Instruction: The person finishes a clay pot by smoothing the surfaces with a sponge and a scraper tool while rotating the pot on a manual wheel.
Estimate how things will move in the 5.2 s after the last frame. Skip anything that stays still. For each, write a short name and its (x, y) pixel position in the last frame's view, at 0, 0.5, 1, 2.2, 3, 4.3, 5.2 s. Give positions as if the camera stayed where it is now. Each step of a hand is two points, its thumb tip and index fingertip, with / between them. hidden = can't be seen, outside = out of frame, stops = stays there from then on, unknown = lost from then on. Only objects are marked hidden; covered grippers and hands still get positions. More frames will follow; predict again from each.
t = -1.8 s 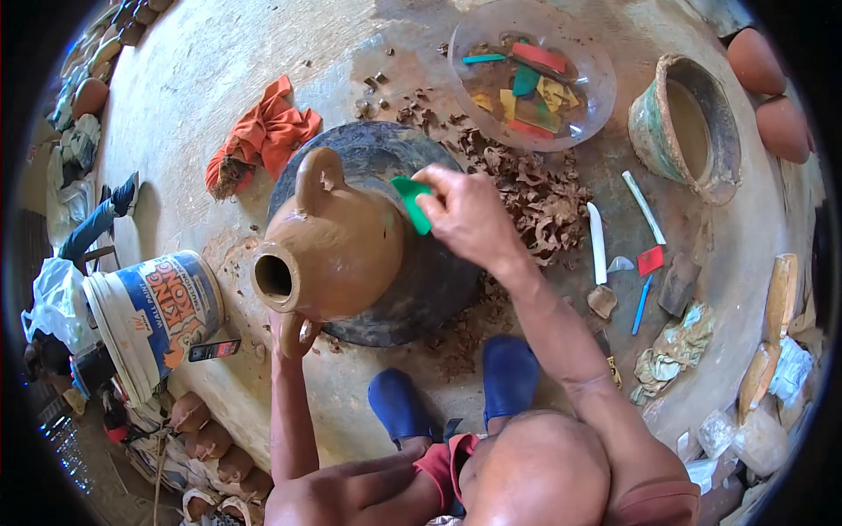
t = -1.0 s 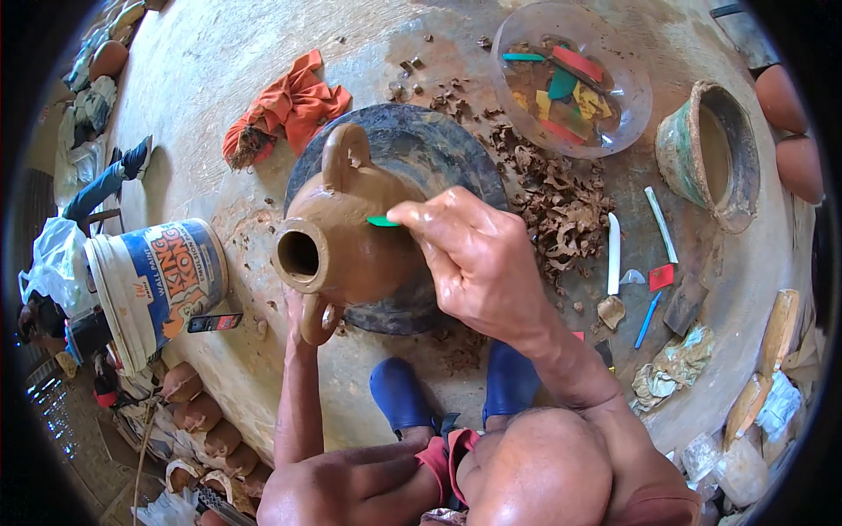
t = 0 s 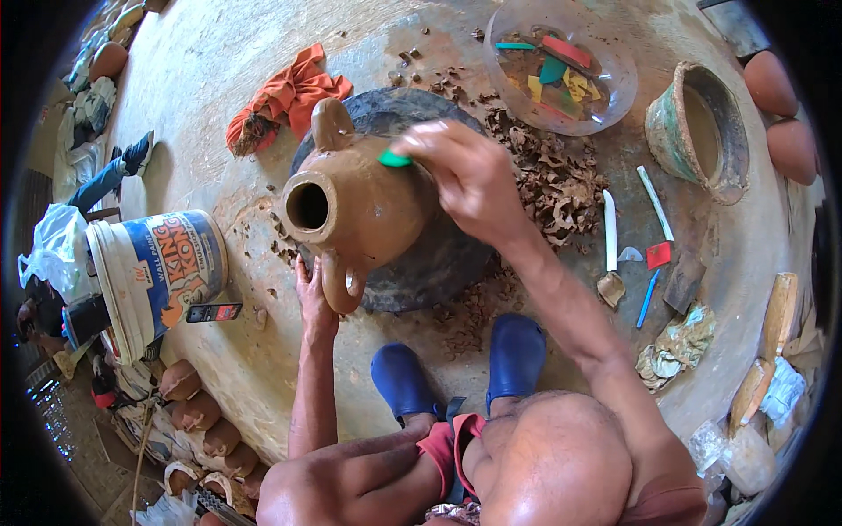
green plastic scraper: (396, 158) (402, 160) (405, 164) (442, 222) (460, 166) (421, 198) (439, 188)
dark round pottery wheel: (395, 200) (400, 197) (414, 191) (414, 191) (409, 196) (392, 209) (393, 209)
left hand: (326, 260)/(313, 241) (328, 275)/(327, 254) (330, 270)/(320, 249) (338, 274)/(334, 257) (359, 287)/(347, 271) stops
right hand: (429, 167)/(401, 154) (431, 173)/(406, 155) (434, 181)/(408, 159) (464, 222)/(442, 202) (460, 165)/(451, 146) (434, 242)/(406, 233) (457, 212)/(428, 202)

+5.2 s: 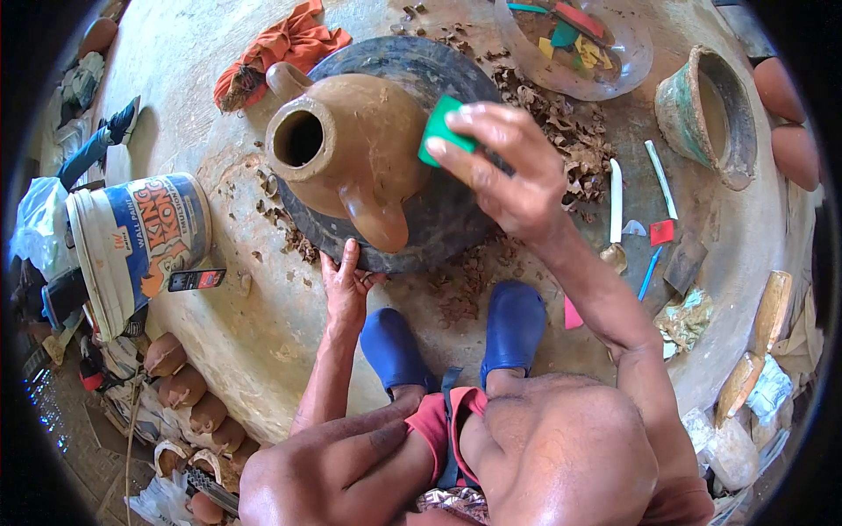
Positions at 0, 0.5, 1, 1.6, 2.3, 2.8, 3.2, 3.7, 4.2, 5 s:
green plastic scraper: (446, 131) (446, 131) (449, 170) (449, 167) (435, 186) (438, 132) (432, 168) (414, 137) (426, 161) (394, 84)
left hand: (351, 242)/(338, 228) (320, 222)/(322, 210) (318, 214)/(313, 192) (328, 224)/(317, 196) (338, 248)/(339, 233) (289, 216)/(306, 202) (325, 228)/(346, 217) (299, 206)/(307, 188) (304, 207)/(306, 189) (308, 218)/(313, 206)
right hand: (464, 161)/(434, 145) (471, 149)/(439, 131) (472, 183)/(441, 161) (476, 176)/(444, 155) (455, 192)/(442, 171) (450, 144)/(438, 123) (456, 173)/(449, 151) (437, 144)/(418, 120) (448, 159)/(438, 144) (431, 104)/(410, 80)

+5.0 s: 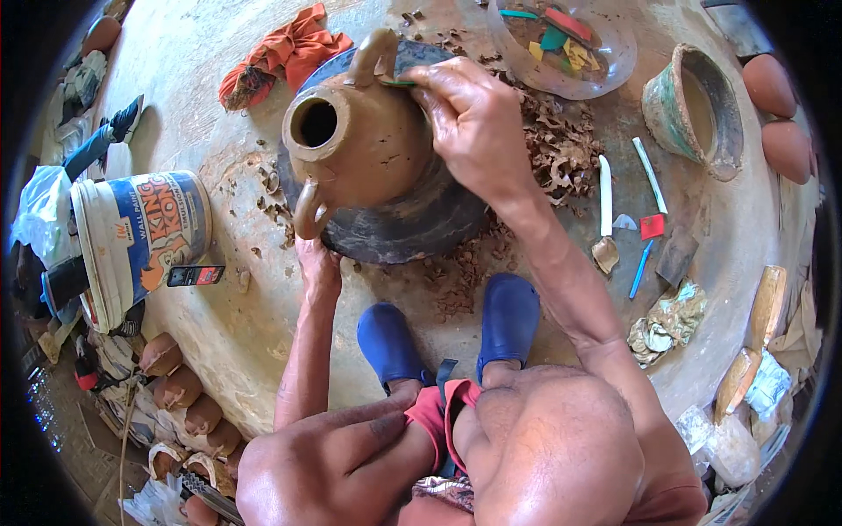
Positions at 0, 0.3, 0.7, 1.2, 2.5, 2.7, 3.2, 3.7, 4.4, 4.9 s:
two-handled clay pot: (358, 139) (369, 140) (375, 131) (372, 128) (360, 139) (362, 138) (362, 138) (369, 130) (371, 132) (379, 127)
green plastic scraper: (397, 82) (413, 176) (438, 156) (443, 144) (409, 98) (417, 176) (417, 140) (412, 92) (381, 66) (466, 97)
left hand: (309, 213)/(313, 203) (324, 223)/(322, 211) (324, 224)/(323, 218) (327, 223)/(324, 213) (308, 209)/(312, 190) (317, 214)/(319, 203) (338, 230)/(338, 218) (355, 237)/(357, 229) (352, 234)/(354, 230) (359, 233)/(359, 230)
right hand: (431, 100)/(412, 78) (447, 188)/(414, 161) (446, 190)/(420, 174) (452, 177)/(425, 164) (435, 114)/(414, 94) (444, 182)/(430, 158) (432, 153)/(434, 135) (422, 96)/(416, 84) (402, 67)/(393, 62) (457, 57)/(451, 51)

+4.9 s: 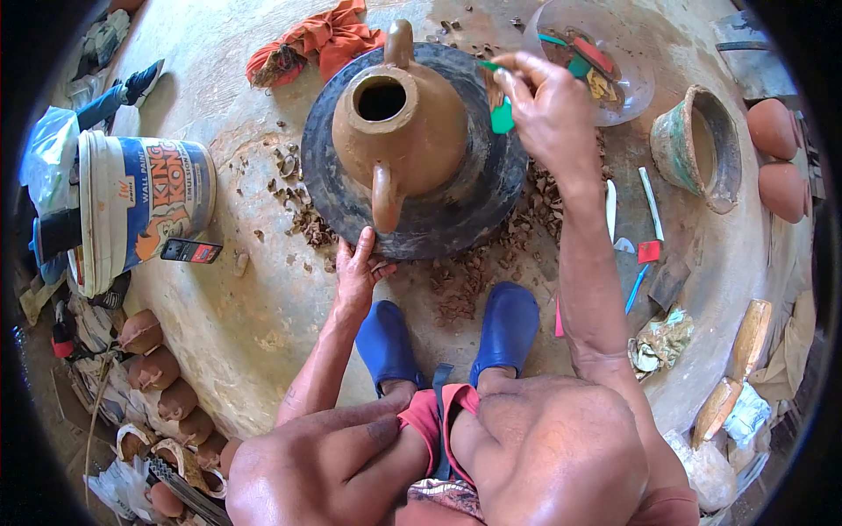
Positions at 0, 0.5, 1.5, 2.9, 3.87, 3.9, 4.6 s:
two-handled clay pot: (399, 126) (398, 126) (389, 122) (358, 135) (374, 131) (371, 130) (361, 131)
green plastic scraper: (500, 105) (440, 158) (459, 172) (461, 165) (461, 164) (455, 172) hidden
left hand: (367, 228)/(365, 225) (381, 235)/(380, 233) (398, 242)/(397, 239) (343, 222)/(337, 214) (364, 228)/(355, 218) (364, 229)/(355, 220) (322, 209)/(329, 203)
right hand: (498, 67)/(491, 61) (475, 179)/(448, 147) (460, 209)/(439, 189) (477, 181)/(469, 160) (471, 176)/(470, 156) (466, 183)/(465, 163) (472, 171)/(468, 151)

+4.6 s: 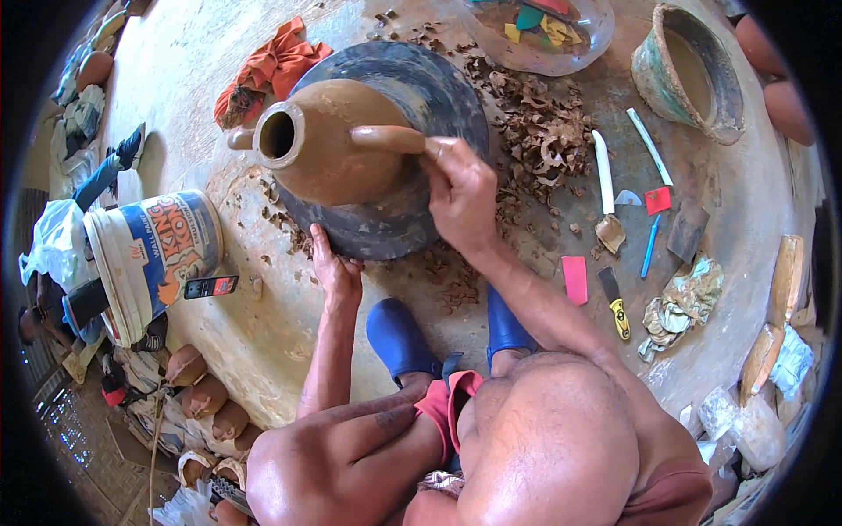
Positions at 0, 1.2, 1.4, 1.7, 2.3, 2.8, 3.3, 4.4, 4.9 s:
green plastic scraper: hidden (403, 135) (402, 158) (411, 126) (415, 112) (424, 137) (427, 142) (429, 146) (423, 151)
left hand: (313, 225)/(323, 215) (334, 236)/(345, 229) (341, 239)/(351, 232) (348, 242)/(365, 233) (295, 206)/(314, 195) (390, 249)/(419, 247) (373, 236)/(399, 232) (402, 247)/(434, 254) (402, 246)/(434, 253)
right hand: (431, 159)/(420, 141) (424, 151)/(412, 128) (421, 169)/(408, 148) (431, 141)/(422, 121) (439, 123)/(420, 99) (437, 142)/(423, 122) (437, 148)/(426, 128) (440, 148)/(429, 127) (435, 154)/(425, 131)

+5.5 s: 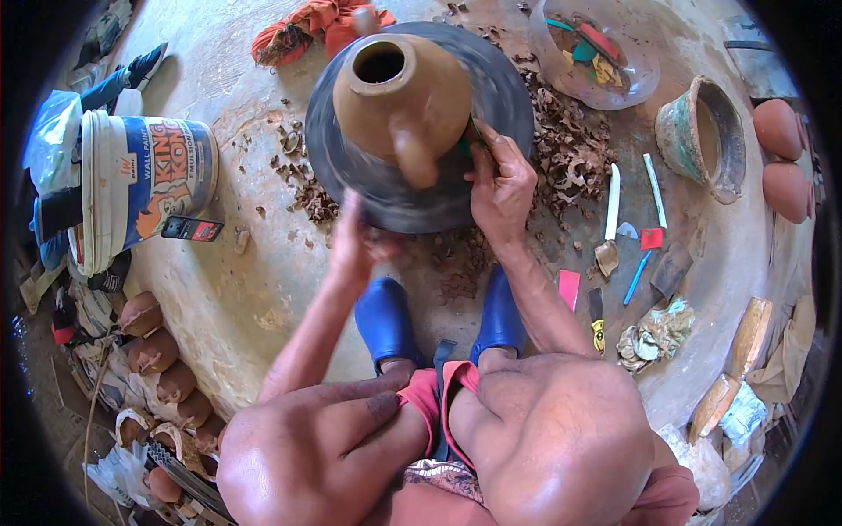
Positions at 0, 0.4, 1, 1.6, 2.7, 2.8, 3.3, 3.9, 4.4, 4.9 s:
green plastic scraper: (467, 141) (460, 147) (460, 145) (463, 137) (459, 144) (478, 100) (449, 129) (442, 68) (438, 50) (463, 130)
dark round pottery wheel: (418, 128) (412, 131) (420, 128) (425, 130) (455, 128) (450, 127) (450, 127) (435, 123) (430, 123) (439, 125)
left hand: (353, 192)/(376, 203) (410, 223)/(429, 238) (352, 196)/(374, 206) (330, 189)/(340, 190) (296, 168)/(309, 161) (293, 165)/(305, 158) (307, 176)/(311, 172) (310, 181)/(315, 180) (314, 184)/(309, 179) (345, 207)/(346, 201)
right hand: (476, 147)/(473, 123) (471, 151)/(471, 129) (473, 149)/(473, 127) (471, 150)/(470, 126) (468, 158)/(468, 135) (485, 117)/(483, 95) (465, 146)/(462, 120) (464, 93)/(449, 67) (464, 64)/(452, 46) (475, 149)/(472, 124)

